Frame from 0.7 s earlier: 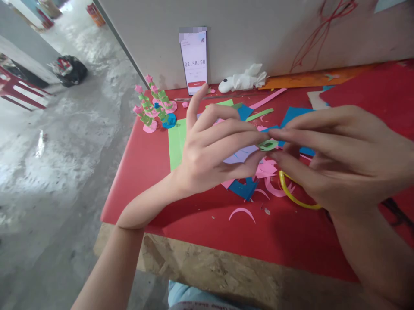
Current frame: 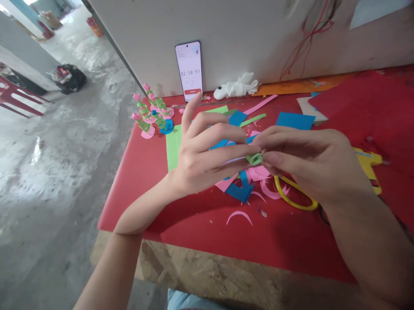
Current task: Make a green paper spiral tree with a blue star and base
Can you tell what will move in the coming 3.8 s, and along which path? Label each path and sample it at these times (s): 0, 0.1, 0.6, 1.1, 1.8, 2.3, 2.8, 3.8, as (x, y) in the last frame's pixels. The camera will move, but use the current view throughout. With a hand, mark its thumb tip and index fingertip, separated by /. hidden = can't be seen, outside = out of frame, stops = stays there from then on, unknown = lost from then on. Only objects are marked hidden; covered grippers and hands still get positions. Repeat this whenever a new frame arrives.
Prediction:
curled green paper strip: (254, 159) (252, 156) (248, 154) (250, 143) (250, 136) (250, 149) (250, 157) (239, 144)
left hand: (255, 159)/(257, 150) (255, 159)/(251, 149) (253, 162)/(244, 153) (254, 152)/(252, 129) (249, 142)/(258, 127) (242, 151)/(266, 141) (250, 158)/(277, 149) (240, 143)/(241, 134)
right hand: (254, 156)/(253, 154) (253, 154)/(250, 151) (246, 156)/(247, 156) (250, 147)/(248, 141) (255, 145)/(257, 131) (260, 148)/(266, 141) (266, 155)/(273, 156) unknown

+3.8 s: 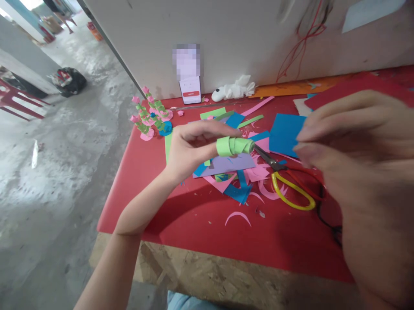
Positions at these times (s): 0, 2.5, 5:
curled green paper strip: (234, 146) (279, 143) (313, 104)
left hand: (235, 145)/(235, 136) (226, 126)/(244, 115) (242, 139)/(236, 113)

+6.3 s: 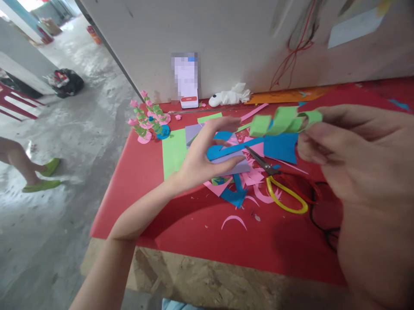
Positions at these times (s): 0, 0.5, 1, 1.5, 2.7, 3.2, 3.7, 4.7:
curled green paper strip: (283, 122) (256, 150) (297, 130) (326, 107) (248, 150) (253, 155) (247, 159) (241, 154)
left hand: (242, 158)/(244, 128) (248, 164)/(251, 143) (229, 140)/(256, 137) (235, 146)/(234, 150) (244, 162)/(241, 159) (243, 160)/(238, 158) (243, 161)/(236, 158) (239, 154)/(232, 155)
right hand: (295, 125)/(300, 122) (274, 134)/(278, 134) unknown

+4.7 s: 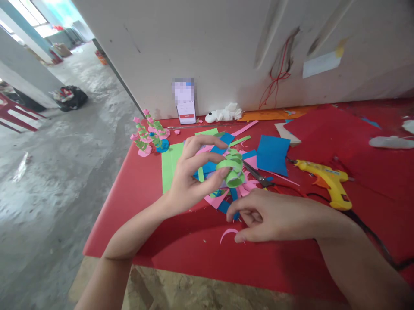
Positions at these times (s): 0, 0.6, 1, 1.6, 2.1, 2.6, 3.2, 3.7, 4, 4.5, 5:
curled green paper strip: (233, 169) (232, 169) (241, 176) (331, 129) (243, 160) (238, 170) (239, 175) (260, 160) (259, 165) (256, 173) (239, 159)
left hand: (231, 169)/(225, 170) (236, 177)/(228, 175) (241, 183)/(225, 185) (179, 135)/(177, 153) (241, 175)/(230, 162) (236, 176)/(233, 175) (233, 175)/(230, 176) (227, 175)/(222, 179) (220, 167)/(218, 183) (244, 177)/(242, 171) (232, 158)/(226, 158)
right hand: (231, 236)/(232, 225) (242, 181)/(237, 170) (252, 174)/(244, 168) (333, 127)/(334, 119) (249, 159)/(247, 153) (242, 174)/(238, 165) (243, 175)/(236, 163) (264, 155)/(261, 152) unknown

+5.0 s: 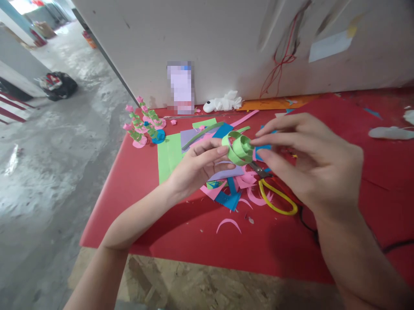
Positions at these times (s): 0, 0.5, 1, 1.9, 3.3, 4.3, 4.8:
curled green paper strip: (239, 148) (248, 145) (240, 156) (256, 146) (226, 159) (267, 132) (324, 101)
left hand: (231, 147)/(225, 148) (209, 132)/(213, 130) (245, 177)/(248, 139) (232, 168)/(241, 146) (241, 170)/(240, 152) (229, 166)/(235, 147) (212, 150)/(218, 135)
right hand: (260, 149)/(255, 148) (263, 137)/(258, 140) (250, 146)/(245, 151) (286, 130)/(286, 131) (249, 150)/(249, 154) (318, 111)/(322, 111) (332, 101)/(343, 108)

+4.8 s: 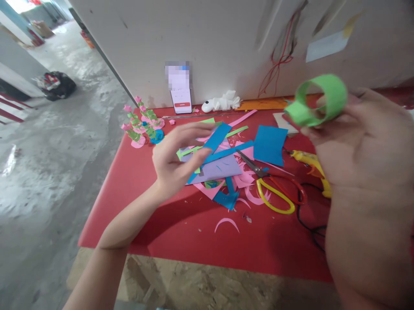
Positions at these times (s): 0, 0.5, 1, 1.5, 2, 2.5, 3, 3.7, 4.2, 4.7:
curled green paper strip: (317, 101) (278, 119) (245, 135) (230, 139) (225, 141) stops
long green paper strip: (200, 133) (200, 133) (200, 133) (185, 133) (229, 142) (208, 171) (213, 162) (206, 155) (208, 158) (217, 163)
left hand: (208, 150)/(214, 135) (183, 134)/(190, 134) (188, 152)/(191, 149) (181, 143)/(185, 136) (187, 169)/(206, 157) (211, 187)/(217, 158) (207, 166)/(208, 163) (193, 159)/(202, 156) (203, 174)/(203, 146) (200, 177)/(203, 172)
right hand: (325, 100)/(336, 108) (302, 113)/(304, 111) (262, 128)/(262, 130) (236, 136)/(236, 133) (234, 131)/(240, 144) (206, 171)/(208, 171) (203, 179)/(202, 176) (232, 151)/(238, 148) (234, 152)/(240, 151) (242, 161)/(253, 161)

